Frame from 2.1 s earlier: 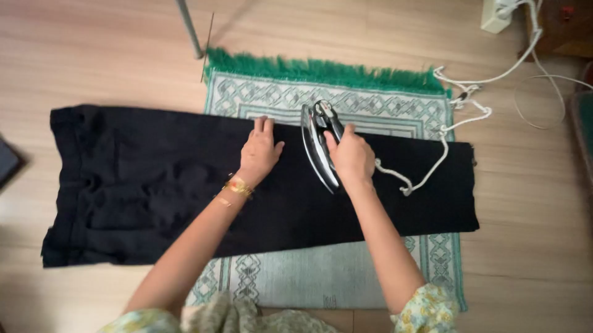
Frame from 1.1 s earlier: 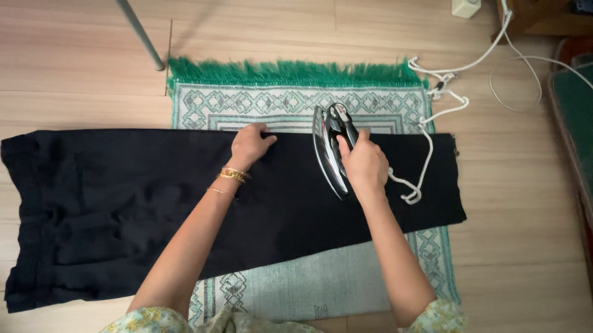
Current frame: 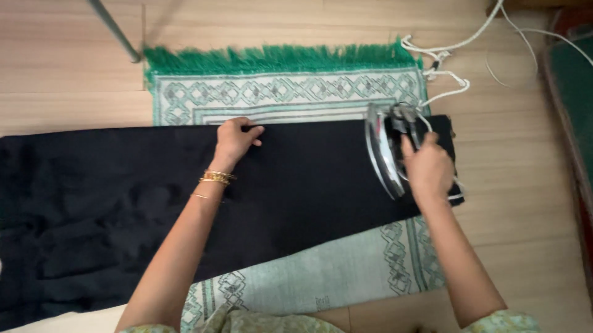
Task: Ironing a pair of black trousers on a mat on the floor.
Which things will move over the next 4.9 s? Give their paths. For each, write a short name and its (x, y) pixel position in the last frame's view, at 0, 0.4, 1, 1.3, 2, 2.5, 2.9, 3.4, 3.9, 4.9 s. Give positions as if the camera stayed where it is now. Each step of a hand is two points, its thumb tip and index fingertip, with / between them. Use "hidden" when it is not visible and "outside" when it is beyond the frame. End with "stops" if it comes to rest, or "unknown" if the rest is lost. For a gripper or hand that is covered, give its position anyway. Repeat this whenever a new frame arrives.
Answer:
black and chrome iron with white cord: (391, 151) (435, 141) (454, 153) (449, 159) (384, 142) (284, 148) (274, 199) (408, 150) (417, 176) (370, 187)
left hand: (262, 129)/(257, 130) (262, 128)/(256, 127) (301, 142)/(270, 114) (318, 159)/(310, 126) (184, 164)/(176, 144) (160, 208)/(159, 195) (156, 216)/(154, 204) (160, 218)/(157, 203) (80, 271)/(63, 258) (53, 292)/(21, 287)
right hand: (402, 138)/(426, 145) (453, 130)/(472, 136) (472, 139)/(489, 151) (470, 147)/(485, 157) (389, 132)/(409, 136) (285, 142)/(304, 139) (287, 209)/(297, 191) (434, 148)/(446, 145) (434, 177)/(450, 179) (389, 200)/(400, 184)

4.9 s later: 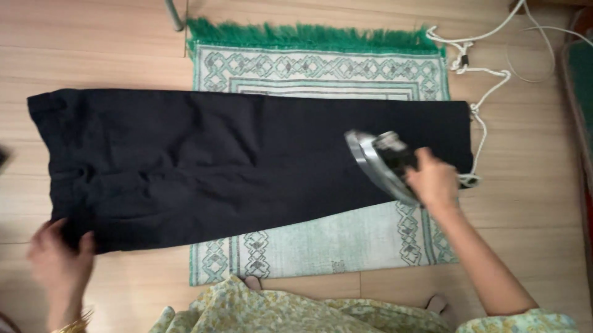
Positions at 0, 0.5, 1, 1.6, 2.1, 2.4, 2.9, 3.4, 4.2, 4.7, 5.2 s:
black and chrome iron with white cord: (386, 165) (386, 177) (290, 197) (336, 175) (348, 178) (348, 178) (348, 178) (348, 178) (340, 173) (300, 189) (254, 207)
black trousers: (244, 166) (238, 167) (251, 165) (230, 165) (234, 164) (236, 165) (236, 166) (235, 170) (251, 162) (259, 159) (257, 163)
left hand: (89, 237)/(61, 228) (78, 244)/(55, 239) (90, 244)/(47, 241) (85, 240)/(46, 236) (87, 242)/(38, 238) (90, 242)/(43, 238) (86, 248)/(36, 245) (86, 251)/(39, 247) (79, 239)/(43, 241) (53, 235)/(61, 244) (46, 244)/(53, 246)
right hand: (408, 171)/(419, 156) (407, 181)/(415, 162) (316, 200)/(311, 188) (346, 171)/(362, 162) (435, 156)/(446, 158) (434, 89)/(442, 73) (395, 139)/(409, 120) (453, 177)/(467, 173) (347, 193)/(358, 158) (314, 196)/(316, 179) (261, 214)/(262, 197)

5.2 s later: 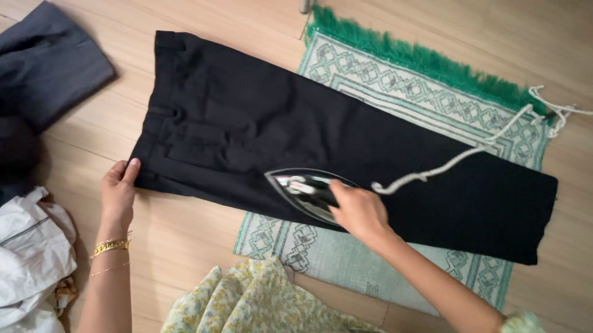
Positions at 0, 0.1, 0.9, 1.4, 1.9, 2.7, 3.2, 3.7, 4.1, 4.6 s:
black and chrome iron with white cord: (312, 195) (326, 194) (254, 170) (191, 155) (271, 180) (348, 200) (273, 185) (387, 204) (483, 233) (363, 194)
left hand: (137, 161)/(142, 164) (139, 161)/(143, 167) (133, 168)/(131, 166) (138, 170)/(140, 172) (135, 169)/(139, 171) (147, 167)/(143, 176) (143, 169)/(140, 176) (142, 173)/(140, 179) (139, 171)/(137, 179) (141, 168)/(140, 175)
right hand: (330, 207)/(337, 191) (342, 207)/(350, 191) (250, 167)/(265, 160) (192, 166)/(201, 144) (275, 189)/(289, 176) (365, 218)/(376, 202) (295, 191)/(293, 177) (423, 218)/(425, 205) (512, 246)/(527, 239) (386, 205)/(395, 193)

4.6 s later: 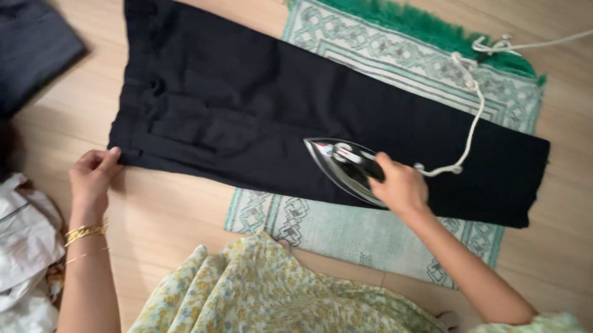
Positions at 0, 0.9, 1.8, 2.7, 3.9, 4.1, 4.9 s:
black and chrome iron with white cord: (348, 168) (248, 158) (488, 198) (304, 166) (489, 205) (471, 205) (365, 85)
left hand: (115, 150)/(115, 158) (115, 149)/(115, 156) (110, 157)/(107, 166) (113, 151)/(112, 160) (105, 155)/(105, 166) (109, 153)/(107, 164) (111, 155)/(113, 162)
right hand: (370, 176)/(378, 164) (266, 163)/(264, 146) (511, 209)/(529, 198) (323, 177)/(329, 159) (509, 214)/(524, 203) (497, 214)/(509, 201) (383, 83)/(398, 70)

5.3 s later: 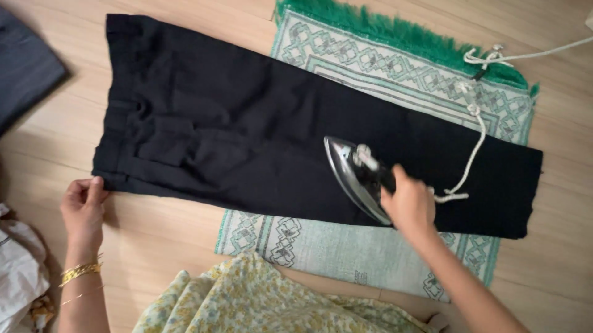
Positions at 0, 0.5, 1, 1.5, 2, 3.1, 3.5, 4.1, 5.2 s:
black and chrome iron with white cord: (363, 179) (409, 125) (440, 174) (531, 189) (413, 177) (203, 124) (252, 90) (162, 74) (148, 48)
left hand: (98, 179)/(99, 185) (98, 176)/(100, 184) (96, 180)/(98, 186) (92, 182)/(96, 189) (100, 171)/(102, 177) (130, 165)/(114, 153) (126, 175)/(128, 168) (121, 170)/(119, 165) (125, 170)/(133, 181)
right hand: (381, 185)/(394, 177) (426, 126)/(442, 121) (462, 181)/(480, 175) (549, 189)/(566, 193) (430, 181)/(442, 172) (224, 111)/(214, 96) (259, 83)/(272, 70) (191, 61)/(183, 45) (151, 36)/(162, 8)

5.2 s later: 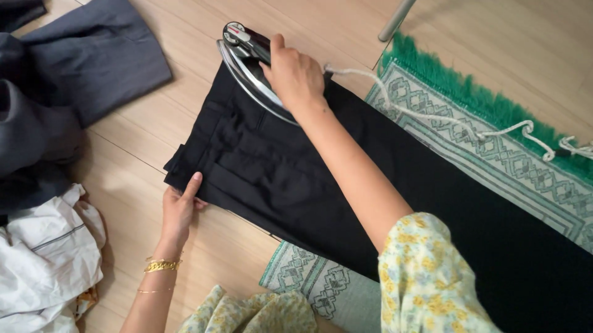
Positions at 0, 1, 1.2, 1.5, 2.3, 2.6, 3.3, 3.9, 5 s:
black and chrome iron with white cord: (257, 73) (263, 71) (285, 83) (390, 149) (252, 112) (283, 124) (363, 175) (233, 145) (328, 102)
left hand: (198, 175)/(201, 186) (199, 171)/(201, 180) (198, 173)/(201, 179) (199, 172)/(201, 177) (199, 172)/(200, 177) (197, 171)/(199, 176) (186, 165)/(187, 164) (185, 167)/(182, 164) (183, 167)/(181, 165)
right hand: (262, 64)/(281, 43) (271, 72)/(286, 51) (299, 84)/(312, 61) (398, 150)/(418, 144) (257, 106)/(271, 93) (303, 127)/(308, 106) (372, 173)/(385, 163) (242, 141)/(249, 131) (343, 98)/(354, 79)

